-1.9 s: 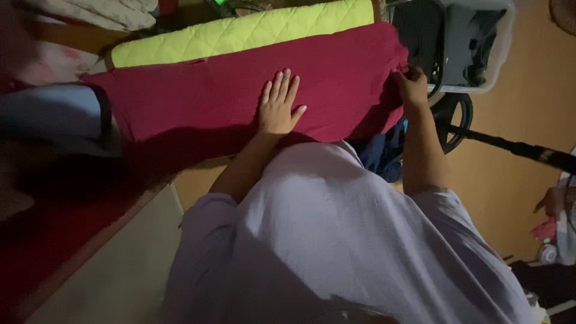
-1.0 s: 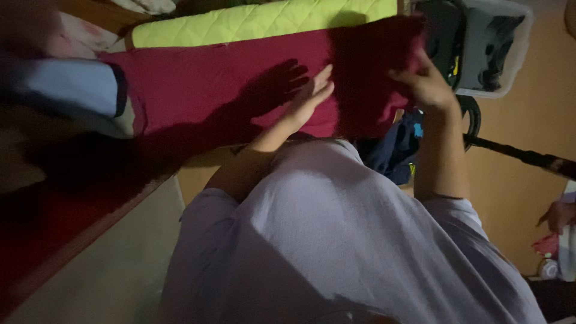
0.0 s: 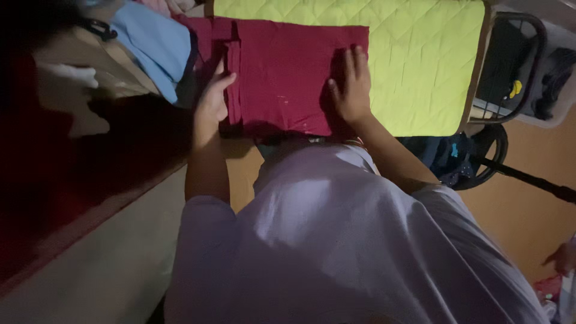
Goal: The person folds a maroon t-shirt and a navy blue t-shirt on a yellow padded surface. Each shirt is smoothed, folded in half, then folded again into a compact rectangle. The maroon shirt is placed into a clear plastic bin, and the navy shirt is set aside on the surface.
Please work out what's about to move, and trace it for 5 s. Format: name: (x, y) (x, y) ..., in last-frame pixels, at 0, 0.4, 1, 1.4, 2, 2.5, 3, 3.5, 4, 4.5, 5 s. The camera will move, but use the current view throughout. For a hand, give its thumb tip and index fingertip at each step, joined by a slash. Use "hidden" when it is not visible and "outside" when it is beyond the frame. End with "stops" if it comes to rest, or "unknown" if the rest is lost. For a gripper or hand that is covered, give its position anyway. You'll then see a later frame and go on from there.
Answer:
maroon t-shirt: (288, 79) (287, 77) (328, 64) (333, 60) (331, 57) (328, 59) (322, 60) (322, 63) (323, 60) stops
left hand: (236, 75)/(232, 56) (246, 82)/(231, 53) (294, 63)/(273, 36) (299, 65)/(268, 29) (303, 97)/(265, 60) (289, 107)/(261, 71) (286, 61)/(252, 38) (280, 29)/(271, 4) (278, 14)/outside (321, 42)/(318, 19) (311, 41)/(305, 11)
right hand: (333, 78)/(352, 49) (362, 32)/(366, 31) (414, 44)/(421, 41) (402, 89)/(413, 80) (396, 94)/(417, 80) (395, 100)/(414, 82) (363, 77)/(384, 44) (344, 66)/(358, 38) (344, 64)/(358, 36) (388, 19)/outside outside/(430, 1)

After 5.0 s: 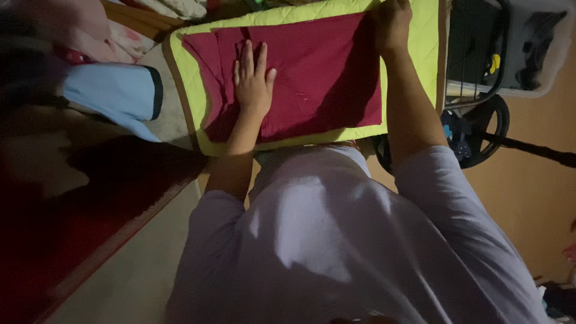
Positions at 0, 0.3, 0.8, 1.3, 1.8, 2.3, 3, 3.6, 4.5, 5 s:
maroon t-shirt: (295, 78) (295, 78) (292, 78) (295, 81) (293, 82) (287, 90) (281, 84) (313, 89) (263, 94) (261, 92)
left hand: (275, 68)/(262, 42) (267, 55)/(253, 30) (295, 57)/(296, 26) (273, 57)/(256, 33) (297, 100)/(283, 71) (271, 108)/(257, 85) (310, 111)/(290, 81) (310, 115)/(300, 86) (222, 80)/(241, 75) (216, 80)/(236, 72)
right hand: (387, 2)/(389, 4) (386, 8)/(386, 2) (326, 46)/(326, 22) (356, 40)/(368, 14) (323, 123)/(329, 95) (363, 97)/(380, 82) (349, 72)/(366, 68) (392, 82)/(398, 45) (285, 156)/(259, 131) (278, 147)/(262, 133)

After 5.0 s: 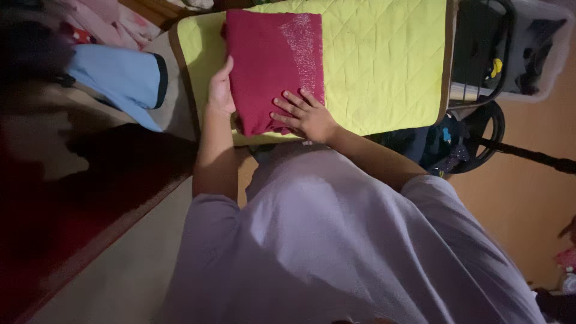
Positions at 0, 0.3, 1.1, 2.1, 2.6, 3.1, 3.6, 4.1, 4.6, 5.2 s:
maroon t-shirt: (275, 72) (278, 72) (277, 72) (274, 68) (268, 67) (268, 68) (270, 70) (297, 55) (315, 68) (435, 79)
left hand: (229, 57)/(249, 51) (245, 66)/(237, 57) (275, 129)/(270, 115) (268, 122)/(261, 114) (249, 120)/(233, 113) (297, 92)/(279, 63) (291, 82)/(279, 56) (234, 64)/(265, 51) (258, 65)/(302, 53) (392, 84)/(405, 85)
right hand: (288, 130)/(273, 114) (288, 133)/(273, 115) (296, 130)/(280, 117) (296, 44)/(297, 17) (285, 13)/(293, 3) (296, 61)/(314, 48) (291, 71)/(294, 51) (276, 85)/(277, 51) (361, 74)/(342, 62) (464, 94)/(457, 80)

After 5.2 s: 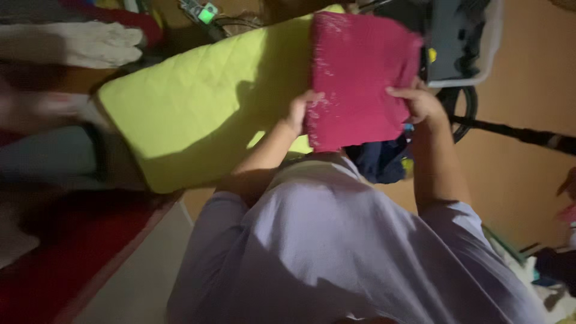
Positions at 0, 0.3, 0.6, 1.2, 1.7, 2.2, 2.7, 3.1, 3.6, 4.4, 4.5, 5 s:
maroon t-shirt: (362, 81) (512, 32) (547, 4) (450, 22) (442, 22) (439, 20) (450, 15) (443, 19) (437, 22) (447, 16) stops
left hand: (323, 94)/(337, 91) (404, 80)/(410, 62) (429, 63)/(431, 44) (416, 61)/(420, 37) (423, 63)/(423, 40) (414, 62)/(416, 40) (419, 65)/(423, 45) (418, 70)/(424, 49) (423, 68)/(428, 50) (427, 70)/(431, 54) (428, 70)/(432, 53) (431, 79)/(435, 63)
right hand: (391, 90)/(384, 77) (536, 53)/(540, 25) (548, 28)/(553, 15) (450, 33)/(443, 41) (445, 44)/(434, 44) (440, 65)/(436, 58) (405, 54)/(408, 21) (395, 54)/(397, 25) (422, 25)/(437, 4) (447, 27)/(478, 12) (450, 24)/(479, 14) (484, 54)/(492, 43)

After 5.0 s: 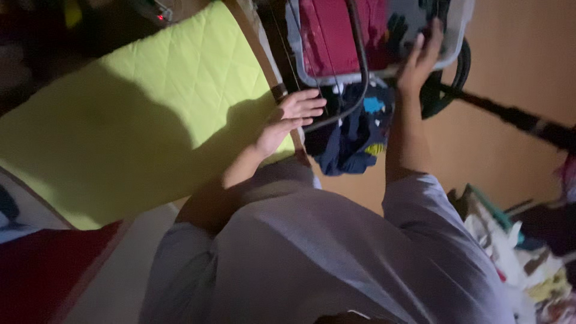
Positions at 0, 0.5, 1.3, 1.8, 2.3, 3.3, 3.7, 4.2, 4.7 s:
navy blue t-shirt: (347, 133) (344, 136) (359, 172) (277, 249) (203, 160) (192, 94) (184, 92) (151, 105) (150, 95)
left hand: (301, 121)/(316, 92) (300, 152)/(318, 129) (287, 176)/(300, 160) (303, 199)/(316, 151) (164, 100)/(200, 84) (224, 140)/(183, 105) (225, 110)/(206, 89) (102, 118)/(116, 90) (101, 137)/(105, 114)
right hand: (415, 41)/(429, 24) (347, 133)/(358, 134) (439, 191)/(447, 181) (396, 187)/(393, 152) (319, 19)/outside (256, 71)/(258, 73) (234, 76)/(223, 72) (203, 118)/(170, 60) (191, 88)/(160, 57)

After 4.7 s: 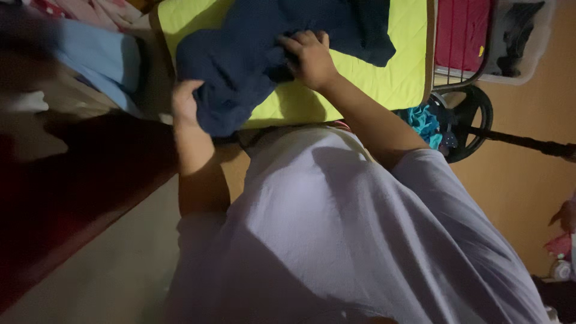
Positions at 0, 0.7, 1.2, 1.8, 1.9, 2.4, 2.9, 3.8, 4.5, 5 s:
navy blue t-shirt: (270, 50) (269, 72) (266, 70) (266, 88) (267, 86) (282, 65) (296, 69) (294, 42) (290, 56) (287, 42)
left hand: (197, 79)/(204, 64) (182, 90)/(202, 78) (158, 69)/(177, 61) (148, 111)/(119, 91) (131, 87)/(123, 68) (203, 61)/(197, 52) (170, 51)/(169, 48) (223, 77)/(211, 74) (210, 107)/(204, 100) (150, 77)/(168, 68)
right hand: (284, 65)/(276, 32) (310, 36)/(303, 18) (336, 40)/(340, 10) (415, 60)/(403, 54) (411, 54)/(398, 50) (360, 58)/(381, 41) (451, 11)/(447, 10) (392, 44)/(403, 32) (405, 68)/(410, 70) (432, 33)/(423, 30)

